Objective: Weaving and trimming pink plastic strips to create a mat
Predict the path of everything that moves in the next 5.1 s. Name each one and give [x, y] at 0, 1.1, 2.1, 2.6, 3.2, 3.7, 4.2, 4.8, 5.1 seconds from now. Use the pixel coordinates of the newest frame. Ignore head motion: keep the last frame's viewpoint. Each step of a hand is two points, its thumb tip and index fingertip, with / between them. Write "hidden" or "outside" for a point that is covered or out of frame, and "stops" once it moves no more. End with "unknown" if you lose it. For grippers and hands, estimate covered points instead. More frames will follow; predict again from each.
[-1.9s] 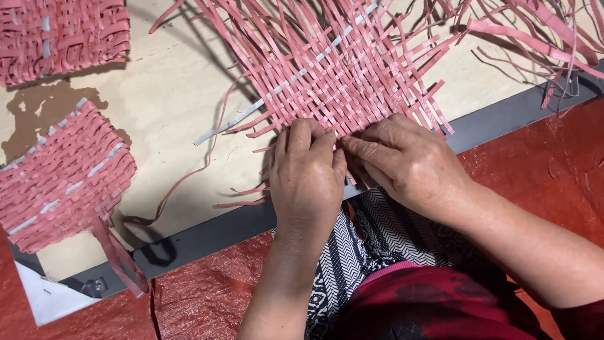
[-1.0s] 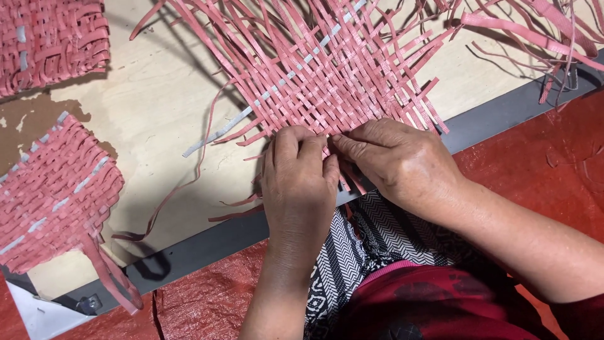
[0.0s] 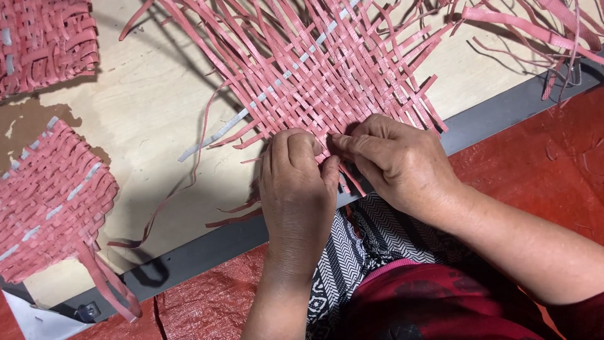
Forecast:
unfinished pink woven mat with loose strip ends: [319, 81] [327, 80] [331, 78] [334, 78] [335, 77] [331, 81] [329, 83] [332, 106] [333, 110]
left hand: [333, 159]/[318, 149] [335, 160]/[320, 132] [335, 156]/[326, 136] [338, 156]/[329, 134] [335, 161]/[328, 133] [338, 158]/[323, 133] [335, 165]/[323, 135] [105, 300]/[104, 274] [272, 196]/[259, 168]
right hand: [344, 150]/[332, 142] [343, 153]/[343, 145] [347, 156]/[346, 145] [352, 152]/[357, 149] [358, 154]/[351, 146] [352, 154]/[347, 145] [342, 150]/[360, 153] [368, 157]/[366, 159] [381, 162]/[376, 161]

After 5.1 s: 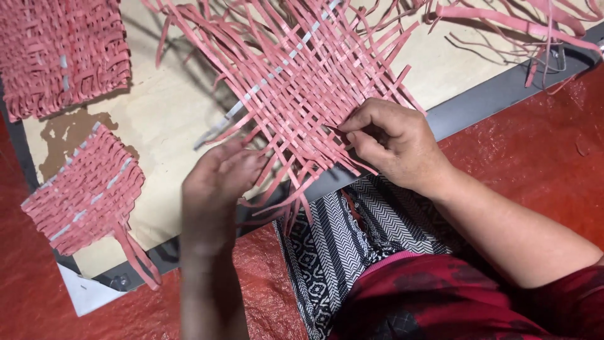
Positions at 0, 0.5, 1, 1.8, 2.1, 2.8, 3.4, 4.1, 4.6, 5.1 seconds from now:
left hand: [255, 161]/[249, 142] [285, 153]/[292, 139] [298, 142]/[291, 141] [304, 151]/[275, 170] [308, 154]/[308, 133] [311, 161]/[308, 138] [312, 161]/[309, 134] [301, 159]/[298, 150] [296, 159]/[293, 165] [296, 163]/[294, 153]
right hand: [351, 131]/[347, 131] [355, 131]/[347, 133] [353, 133]/[346, 134] [355, 128]/[338, 130] [351, 129]/[335, 124] [356, 130]/[336, 125] [343, 133]/[335, 112] [347, 140]/[346, 124] [343, 137]/[343, 129] [378, 160]/[361, 145]

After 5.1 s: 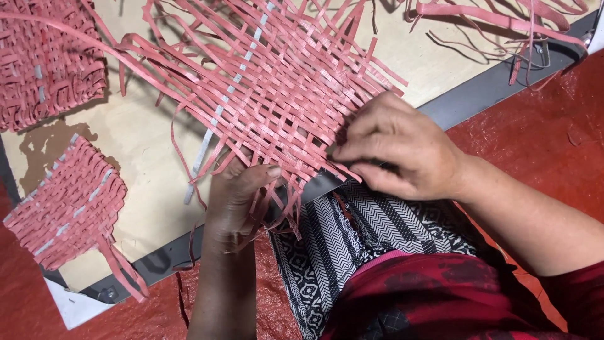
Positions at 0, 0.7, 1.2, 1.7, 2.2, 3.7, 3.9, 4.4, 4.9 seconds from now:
unfinished pink woven mat with loose strip ends: [279, 87] [284, 89] [285, 89] [286, 90] [278, 95] [272, 111] [271, 111] [272, 110] [268, 113]
left hand: [278, 171]/[276, 161] [280, 176]/[277, 161] [280, 178]/[276, 154] [275, 180]/[266, 186] [233, 189]/[224, 181] [329, 189]/[310, 164] [324, 194]/[310, 162] [321, 189]/[287, 139] [322, 186]/[288, 139]
right hand: [354, 171]/[338, 155] [375, 160]/[372, 135] [363, 167]/[362, 151] [371, 164]/[360, 147] [343, 156]/[342, 148] [328, 166]/[322, 157] [328, 160]/[322, 152] [334, 150]/[321, 146] [317, 154]/[326, 146]

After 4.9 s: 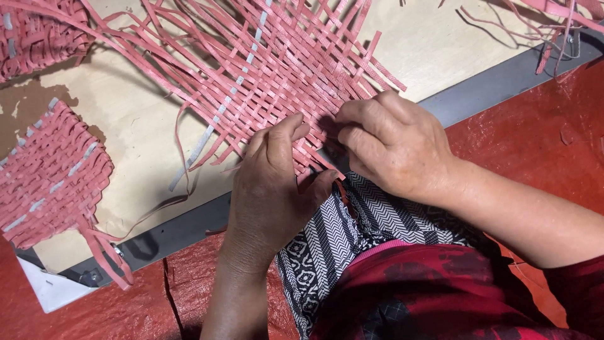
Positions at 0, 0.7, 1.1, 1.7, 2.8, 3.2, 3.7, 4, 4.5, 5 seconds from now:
unfinished pink woven mat with loose strip ends: [281, 85] [291, 81] [297, 80] [291, 82] [287, 82] [288, 85] [290, 81] [283, 76] [278, 80] [285, 75]
left hand: [340, 171]/[300, 117] [322, 168]/[308, 130] [323, 166]/[308, 129] [331, 162]/[300, 129] [328, 159]/[300, 129] [329, 158]/[300, 131] [325, 163]/[301, 133] [324, 160]/[292, 132] [328, 147]/[292, 135] [324, 137]/[300, 143]
right hand: [333, 136]/[342, 127] [328, 151]/[332, 139] [333, 155]/[337, 142] [340, 136]/[341, 141] [339, 146]/[337, 150] [343, 151]/[341, 157] [342, 152]/[341, 146] [316, 130]/[317, 119] [327, 142]/[308, 127] [326, 141]/[313, 129]

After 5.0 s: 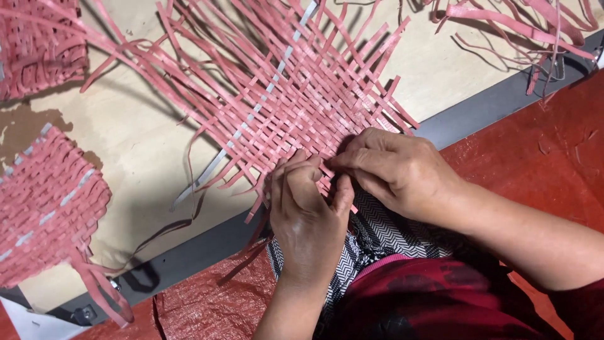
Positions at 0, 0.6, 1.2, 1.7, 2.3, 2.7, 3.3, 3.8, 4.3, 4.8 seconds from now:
left hand: [343, 168]/[320, 176] [334, 171]/[320, 177] [327, 169]/[321, 180] [311, 175]/[318, 177] [314, 172]/[319, 176] [326, 174]/[324, 178] [323, 173]/[325, 181] stops
right hand: [345, 173]/[331, 160] [348, 167]/[331, 155] [334, 160]/[333, 154] [321, 149]/[326, 137] [334, 157]/[340, 139] [346, 149]/[356, 143] [352, 175]/[339, 153] [344, 165]/[336, 150] [337, 154]/[333, 143] [333, 142]/[340, 146]

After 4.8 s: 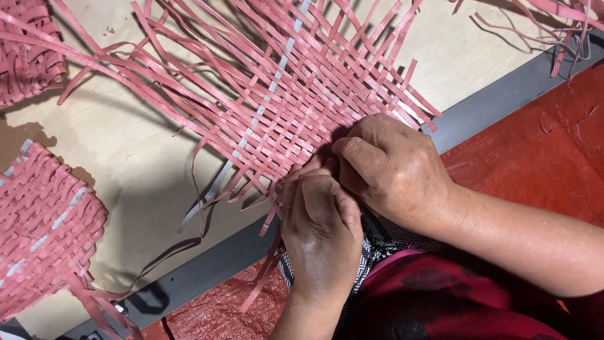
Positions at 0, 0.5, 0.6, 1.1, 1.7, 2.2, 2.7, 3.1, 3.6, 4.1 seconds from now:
unfinished pink woven mat with loose strip ends: [305, 100] [305, 99] [304, 99] [306, 104] [315, 109] [310, 112] [311, 118] [308, 119] [312, 117] [317, 111]
left hand: [332, 183]/[337, 190] [335, 185]/[339, 190] [335, 183]/[335, 183] [336, 189]/[334, 154] [339, 194]/[340, 169] [340, 193]/[337, 167] [339, 191]/[332, 151] [343, 190]/[345, 147] [353, 187]/[348, 153] [355, 157]/[340, 166]
right hand: [342, 146]/[350, 150] [330, 155]/[333, 144] [335, 150]/[343, 141] [372, 178]/[361, 131] [397, 162]/[361, 162] [381, 173]/[359, 165] [409, 159]/[369, 145] [388, 165]/[368, 165] [416, 154]/[384, 152] [412, 188]/[408, 157]

